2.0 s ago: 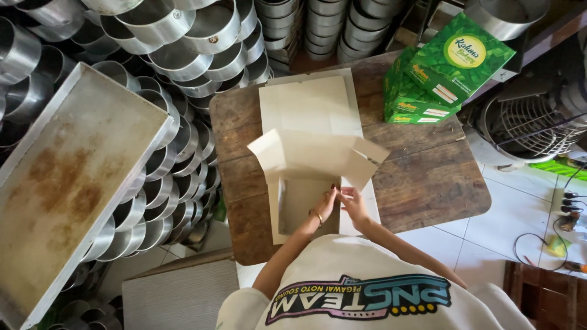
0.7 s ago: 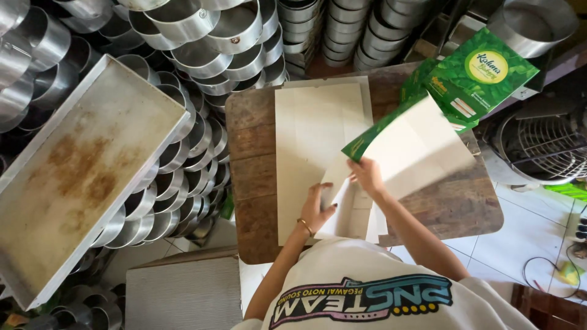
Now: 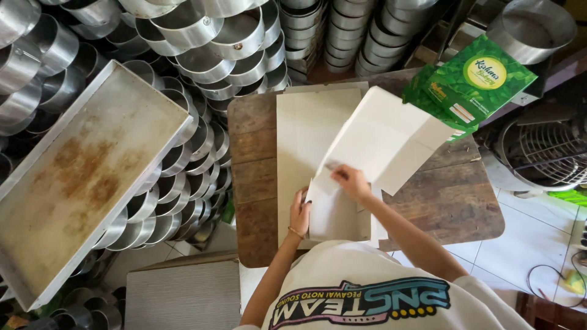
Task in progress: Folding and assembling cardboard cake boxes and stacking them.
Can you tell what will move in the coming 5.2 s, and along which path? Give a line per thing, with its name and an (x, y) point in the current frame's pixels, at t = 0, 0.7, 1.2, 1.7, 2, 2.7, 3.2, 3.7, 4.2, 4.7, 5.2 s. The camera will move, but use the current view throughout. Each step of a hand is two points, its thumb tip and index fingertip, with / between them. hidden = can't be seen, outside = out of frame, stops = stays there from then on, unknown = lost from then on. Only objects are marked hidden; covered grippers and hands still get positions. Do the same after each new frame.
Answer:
green cardboard cake box: (362, 170) (354, 188) (357, 188) (356, 195) (355, 199) (356, 191) (350, 191) (363, 179) (361, 179) (364, 194) (336, 183)
left hand: (310, 202)/(309, 187) (318, 192)/(316, 195) (316, 193)/(315, 192) (325, 196)/(315, 194) (315, 196)/(311, 194) (308, 180)/(310, 170) (312, 184)/(312, 179) (322, 188)/(320, 185) (322, 187)/(322, 186) (323, 190)/(318, 192) (301, 175)/(297, 179)
right hand: (332, 176)/(335, 174) (323, 193)/(326, 189) (322, 195)/(324, 193) (326, 194)/(321, 190) (327, 196)/(321, 195) (325, 182)/(329, 181) (338, 174)/(341, 161) (333, 192)/(332, 187) (335, 198)/(332, 190) (339, 191)/(339, 185) (364, 172)/(379, 160)

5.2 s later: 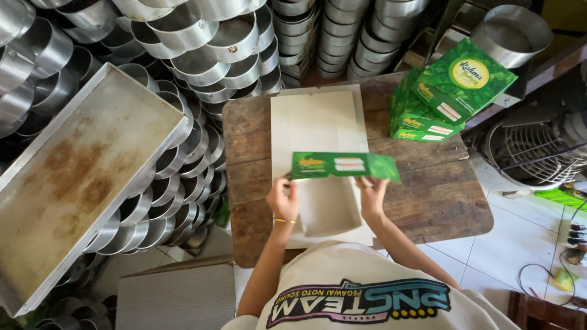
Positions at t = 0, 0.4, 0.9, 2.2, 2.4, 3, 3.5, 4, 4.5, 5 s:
green cardboard cake box: (330, 188) (309, 181) (297, 183) (303, 187) (304, 187) (299, 194) (327, 193) (323, 197) (319, 208) (325, 207)
left hand: (295, 180)/(292, 184) (283, 171)/(272, 165) (301, 181)/(298, 175) (325, 202)/(325, 194) (330, 201)/(326, 184) (330, 197)/(327, 187) (317, 204)/(319, 199) (304, 222)/(291, 202) (261, 202)/(280, 195) (299, 208)/(293, 197)
right hand: (357, 177)/(372, 165) (353, 187)/(349, 179) (349, 189)/(340, 177) (341, 195)/(343, 192) (337, 198)/(339, 194) (339, 204)/(336, 191) (357, 180)/(366, 166) (355, 187)/(353, 181) (358, 201)/(345, 181) (364, 200)/(349, 183)

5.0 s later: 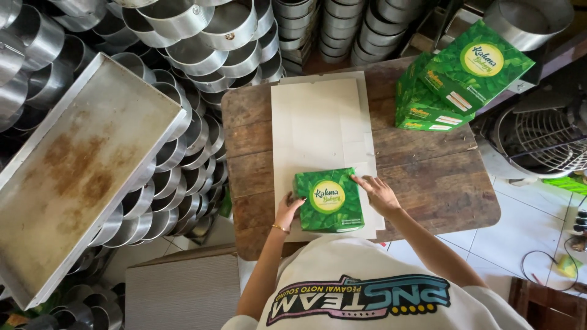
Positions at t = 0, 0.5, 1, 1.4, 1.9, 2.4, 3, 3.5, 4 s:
green cardboard cake box: (328, 199) (334, 190) (336, 187) (337, 192) (420, 161) (444, 165) stops
left hand: (301, 200)/(295, 189) (324, 195)/(304, 184) (323, 192)/(299, 180) (312, 183)/(299, 168) (321, 199)/(312, 180) (327, 230)/(330, 213) (323, 233)/(322, 221) stops
right hand: (368, 191)/(352, 174) (356, 190)/(366, 175) (353, 191)/(366, 179) (362, 206)/(366, 181) (445, 179)/(452, 167) (438, 181)/(470, 169) (337, 235)/(328, 211) (334, 233)/(331, 223) (334, 232)/(333, 224)

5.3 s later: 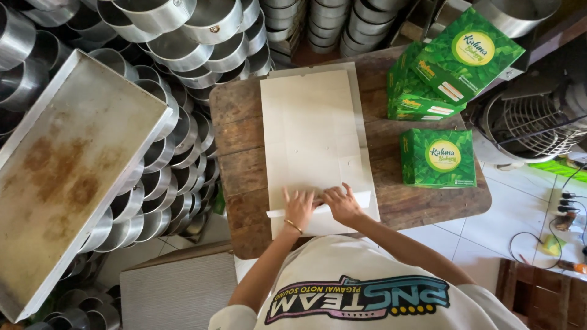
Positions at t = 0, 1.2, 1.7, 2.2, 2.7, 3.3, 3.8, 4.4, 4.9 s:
flat cardboard box blank: (314, 147) (315, 147) (314, 145) (316, 150) (316, 150) (316, 152) (327, 194) (311, 186) (301, 177)
left hand: (322, 205)/(312, 201) (322, 218)/(282, 190) (324, 219)/(284, 189) (324, 218)/(287, 189) (315, 219)/(301, 190) (315, 190)/(303, 189) (311, 192)/(304, 200) (301, 186)/(297, 197) (321, 213)/(307, 195)
right hand: (335, 205)/(324, 195) (327, 221)/(320, 194) (325, 219)/(319, 192) (323, 220)/(319, 193) (327, 221)/(323, 201) (333, 189)/(337, 188) (321, 230)/(316, 202) (328, 212)/(309, 200) (319, 206)/(311, 187)

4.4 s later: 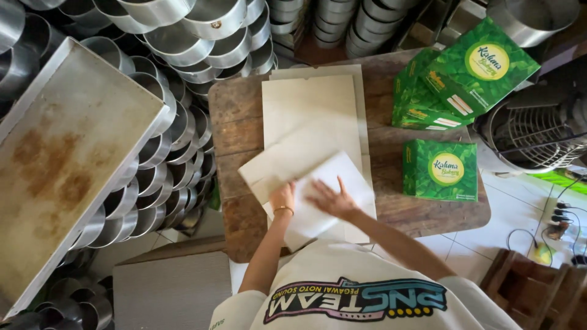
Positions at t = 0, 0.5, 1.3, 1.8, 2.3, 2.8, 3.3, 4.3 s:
flat cardboard box blank: (307, 182) (298, 174) (299, 177) (316, 180) (317, 181) (317, 182) (318, 181) (303, 164)
left hand: (297, 182)/(292, 192) (316, 209)/(302, 190) (329, 226)/(307, 192) (312, 235)/(313, 198) (319, 235)/(315, 199) (321, 233)/(315, 197) (311, 203)/(305, 182) (350, 189)/(346, 187)
right hand: (323, 209)/(304, 196) (314, 202)/(307, 183) (316, 197)/(310, 184) (318, 216)/(319, 197) (319, 213)/(318, 197) (320, 210)/(318, 196) (318, 207)/(318, 183) (356, 175)/(336, 177)

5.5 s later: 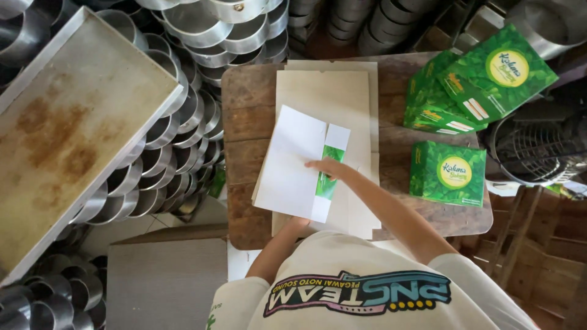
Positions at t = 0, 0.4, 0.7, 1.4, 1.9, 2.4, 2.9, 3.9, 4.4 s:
flat cardboard box blank: (299, 165) (302, 164) (298, 161) (296, 160) (298, 162) (317, 173) stops
left hand: (323, 207)/(323, 196) (313, 224)/(309, 213) (301, 204)/(301, 205) (299, 201)/(295, 207) (298, 201)/(294, 206) (289, 203)/(287, 199) (290, 203)/(289, 201) (288, 202)/(286, 199) (288, 205)/(283, 201)
right hand: (304, 166)/(311, 165) (307, 178)/(313, 170) (315, 195)/(320, 163) (325, 193)/(318, 156) (326, 194)/(322, 156) (328, 211)/(337, 182) (334, 207)/(336, 181) (339, 203)/(334, 179) (348, 205)/(338, 177)

